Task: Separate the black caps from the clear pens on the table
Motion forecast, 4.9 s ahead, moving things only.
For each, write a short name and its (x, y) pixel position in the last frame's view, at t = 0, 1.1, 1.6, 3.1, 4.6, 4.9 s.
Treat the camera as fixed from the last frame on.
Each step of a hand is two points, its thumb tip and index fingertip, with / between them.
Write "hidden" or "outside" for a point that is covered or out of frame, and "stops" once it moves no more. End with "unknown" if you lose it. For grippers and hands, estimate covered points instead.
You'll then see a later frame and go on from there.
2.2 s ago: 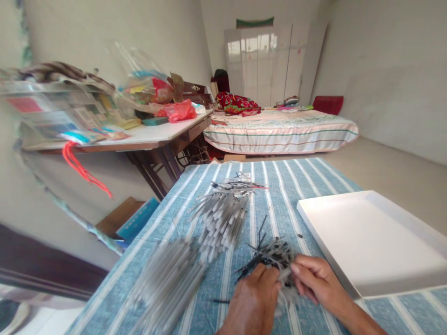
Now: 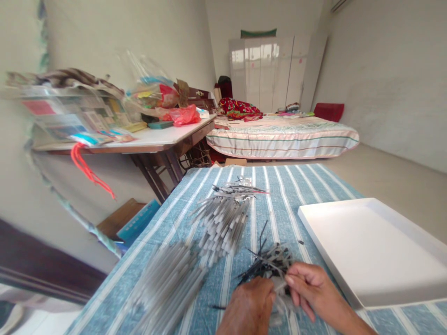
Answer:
clear pen barrel: (280, 286) (263, 253) (189, 218) hidden hidden hidden
left hand: (271, 295)/(273, 307) (269, 243)/(265, 249) (193, 222)/(192, 222) (257, 209)/(254, 207) (265, 301)/(263, 318) (265, 304)/(263, 321)
right hand: (286, 276)/(294, 295) (275, 299)/outside outside (288, 279)/(282, 275) (288, 284)/(290, 290) (286, 282)/(292, 293)

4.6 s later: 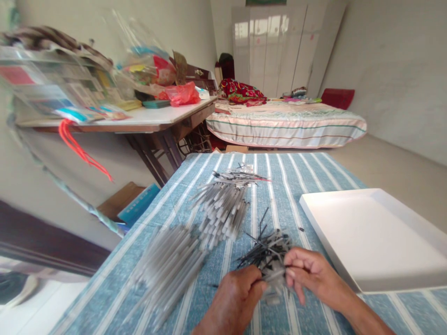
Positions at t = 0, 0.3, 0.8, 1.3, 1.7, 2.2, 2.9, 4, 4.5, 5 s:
clear pen barrel: (273, 274) (273, 274) (267, 268) (257, 263) (258, 264) (260, 261) (257, 260) (235, 241) (210, 232) (162, 219)
thin black pen refill: hidden hidden hidden hidden hidden hidden hidden hidden (233, 287) (257, 291)
left hand: (263, 282)/(261, 298) (263, 285)/(261, 300) (255, 279)/(252, 294) (248, 274)/(247, 287) (248, 274)/(247, 287) (250, 270)/(248, 284) (246, 268)/(248, 282) (248, 258)/(248, 247) (223, 239)/(226, 239) (173, 235)/(176, 228)
right hand: (287, 268)/(288, 273) (285, 266)/(290, 276) (279, 255)/(285, 271) (271, 251)/(279, 263) (269, 256)/(269, 249) (278, 245)/(279, 247) (275, 250)/(276, 257) (249, 281)/(250, 283) (228, 284)/(237, 320) (241, 302)/(252, 316)

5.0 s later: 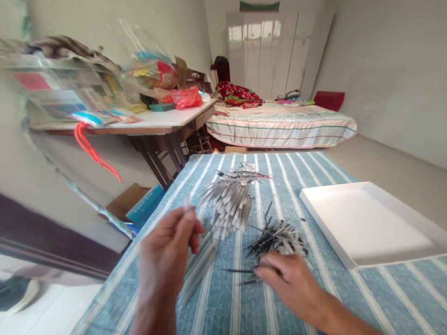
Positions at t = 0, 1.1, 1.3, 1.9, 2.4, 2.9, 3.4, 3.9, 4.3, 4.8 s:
clear pen barrel: hidden hidden hidden (252, 219) (274, 230) (273, 231) (272, 231) (273, 232) (269, 230) (239, 235)
left hand: (199, 221)/(198, 217) (260, 206)/(255, 201) (252, 205)/(253, 206) (248, 233)/(247, 234) (266, 241)/(265, 257) (266, 242)/(265, 257) (264, 242)/(263, 259) (265, 242)/(264, 258) (261, 242)/(260, 257) (240, 243)/(238, 255)
right hand: (258, 277)/(268, 289) (294, 229)/(291, 233) (269, 275)/(272, 284) (243, 272)/(248, 280) (275, 232)/(280, 244) (275, 233)/(282, 245) (274, 236)/(276, 239) (275, 233)/(281, 245) (276, 232)/(273, 231) (295, 216)/(297, 222)

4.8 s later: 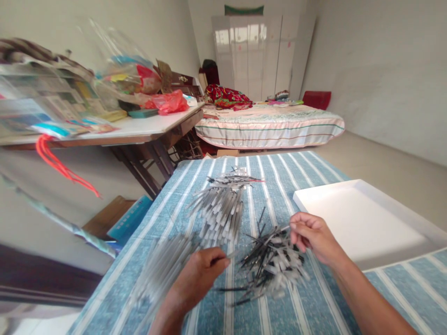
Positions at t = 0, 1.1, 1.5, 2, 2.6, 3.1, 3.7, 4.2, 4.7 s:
clear pen barrel: (223, 259) (118, 228) (164, 275) (183, 282) stops
clear pen barrel: hidden hidden hidden hidden (266, 229) (278, 258) (274, 266) (272, 263) (272, 261)
thin black pen refill: (281, 231) (273, 289) hidden hidden hidden hidden hidden hidden hidden
left hand: (231, 259)/(228, 273) (141, 232)/(141, 235) (186, 267)/(186, 269) (236, 206)/(237, 208) (252, 240)/(253, 247) (261, 291)/(267, 284) (266, 274)/(268, 295) (265, 272)/(264, 292) (263, 270)/(261, 289)
right hand: (288, 224)/(291, 230) (257, 292)/(270, 310) (277, 240)/(278, 235) (286, 237)/(283, 237) (289, 230)/(288, 241) (287, 236)/(297, 258) (278, 256)/(287, 269) (278, 255)/(283, 262) (279, 250)/(287, 268)

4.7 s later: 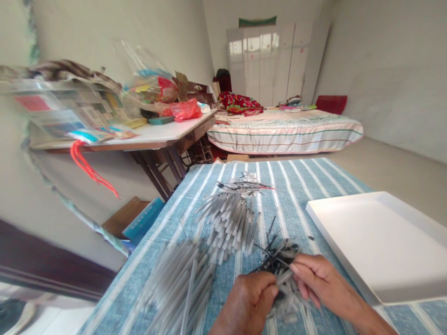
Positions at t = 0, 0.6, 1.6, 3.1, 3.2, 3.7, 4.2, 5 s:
clear pen barrel: (284, 278) (282, 276) (282, 272) (202, 243) (187, 272) hidden hidden hidden
clear pen barrel: hidden hidden hidden hidden hidden hidden (265, 221) (290, 281)
left hand: (274, 288)/(271, 310) (274, 285)/(272, 308) (273, 281)/(274, 306) (198, 240)/(197, 245) (199, 268)/(196, 276) (240, 251)/(241, 253) (269, 234)/(272, 234) (282, 292)/(287, 301)
right hand: (292, 266)/(301, 288) (288, 270)/(292, 279) (294, 265)/(292, 263) (280, 298)/(288, 309) (291, 266)/(292, 264) (306, 251)/(301, 249) (309, 251)/(305, 253) (297, 270)/(302, 280)

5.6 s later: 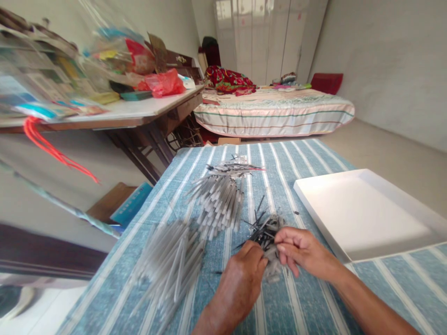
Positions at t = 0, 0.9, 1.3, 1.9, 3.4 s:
clear pen barrel: (270, 252) (272, 250) (273, 250) (270, 251) (155, 216)
thin black pen refill: hidden hidden hidden (284, 242) (278, 258)
left hand: (264, 259)/(268, 268) (265, 259)/(269, 268) (264, 258)/(269, 267) (260, 258)/(264, 268) (155, 222)/(154, 228)
right hand: (277, 246)/(279, 251) (278, 242)/(284, 252) (280, 241)/(285, 251) (286, 237)/(291, 247) (265, 266)/(266, 269)

